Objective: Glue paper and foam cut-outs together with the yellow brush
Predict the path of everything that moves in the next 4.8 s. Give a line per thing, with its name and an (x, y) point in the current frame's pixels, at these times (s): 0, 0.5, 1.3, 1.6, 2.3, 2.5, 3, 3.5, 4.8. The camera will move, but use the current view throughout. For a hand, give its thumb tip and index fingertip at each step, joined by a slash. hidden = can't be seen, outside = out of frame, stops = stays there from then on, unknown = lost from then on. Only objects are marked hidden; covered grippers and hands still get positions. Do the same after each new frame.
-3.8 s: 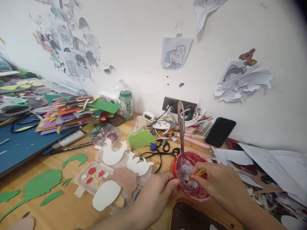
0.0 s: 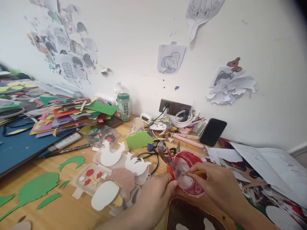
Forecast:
yellow brush: (198, 172) (214, 170) outside outside outside outside outside outside outside
left hand: (175, 180)/(173, 193) (175, 176)/(173, 191) (175, 175)/(171, 187) stops
right hand: (191, 172)/(191, 173) (204, 167)/(206, 170) outside outside outside outside outside outside outside

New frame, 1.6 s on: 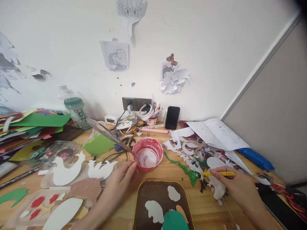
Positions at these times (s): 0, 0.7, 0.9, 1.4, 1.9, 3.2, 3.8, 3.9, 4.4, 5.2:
yellow brush: (219, 174) (216, 174) (215, 181) (207, 185) (216, 188) (216, 186) (215, 185) (217, 185) (215, 184) (218, 179)
right hand: (212, 169)/(214, 172) (209, 169)/(212, 172) (208, 180)/(207, 177) (213, 192)/(202, 187) (211, 190)/(209, 184) (211, 184)/(209, 181) (209, 184)/(209, 182) (209, 184)/(209, 181) (208, 182)/(209, 180) (211, 173)/(214, 176)

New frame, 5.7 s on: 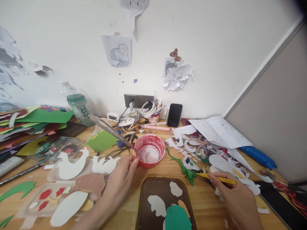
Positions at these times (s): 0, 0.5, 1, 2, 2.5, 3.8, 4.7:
left hand: (138, 159)/(137, 168) (135, 157)/(134, 166) (155, 198)/(153, 199) (182, 173)/(186, 180) (181, 174)/(184, 180) stops

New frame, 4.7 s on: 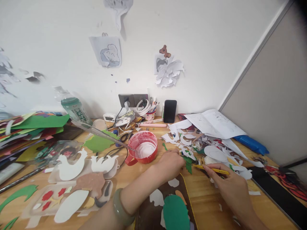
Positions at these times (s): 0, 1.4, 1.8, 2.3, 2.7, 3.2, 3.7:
yellow brush: (212, 169) (211, 174) (216, 179) (214, 177) (215, 175) stops
left hand: (177, 165)/(180, 171) (181, 166)/(187, 169) (182, 171)/(184, 172) (182, 172)/(184, 173) (183, 171)/(184, 173) (183, 171)/(184, 173) (180, 170)/(183, 172)
right hand: (205, 165)/(207, 167) (205, 172)/(206, 173) (209, 176)/(208, 176) (207, 173)/(206, 174) (208, 172)/(207, 173) (207, 171)/(207, 173) (207, 170)/(206, 171)

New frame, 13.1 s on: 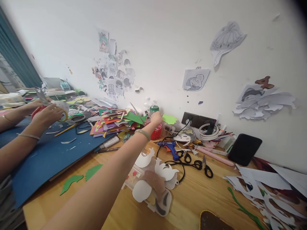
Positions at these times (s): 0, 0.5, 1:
left hand: (163, 116)/(161, 115) (165, 111)/(163, 109) (197, 176)/(193, 178)

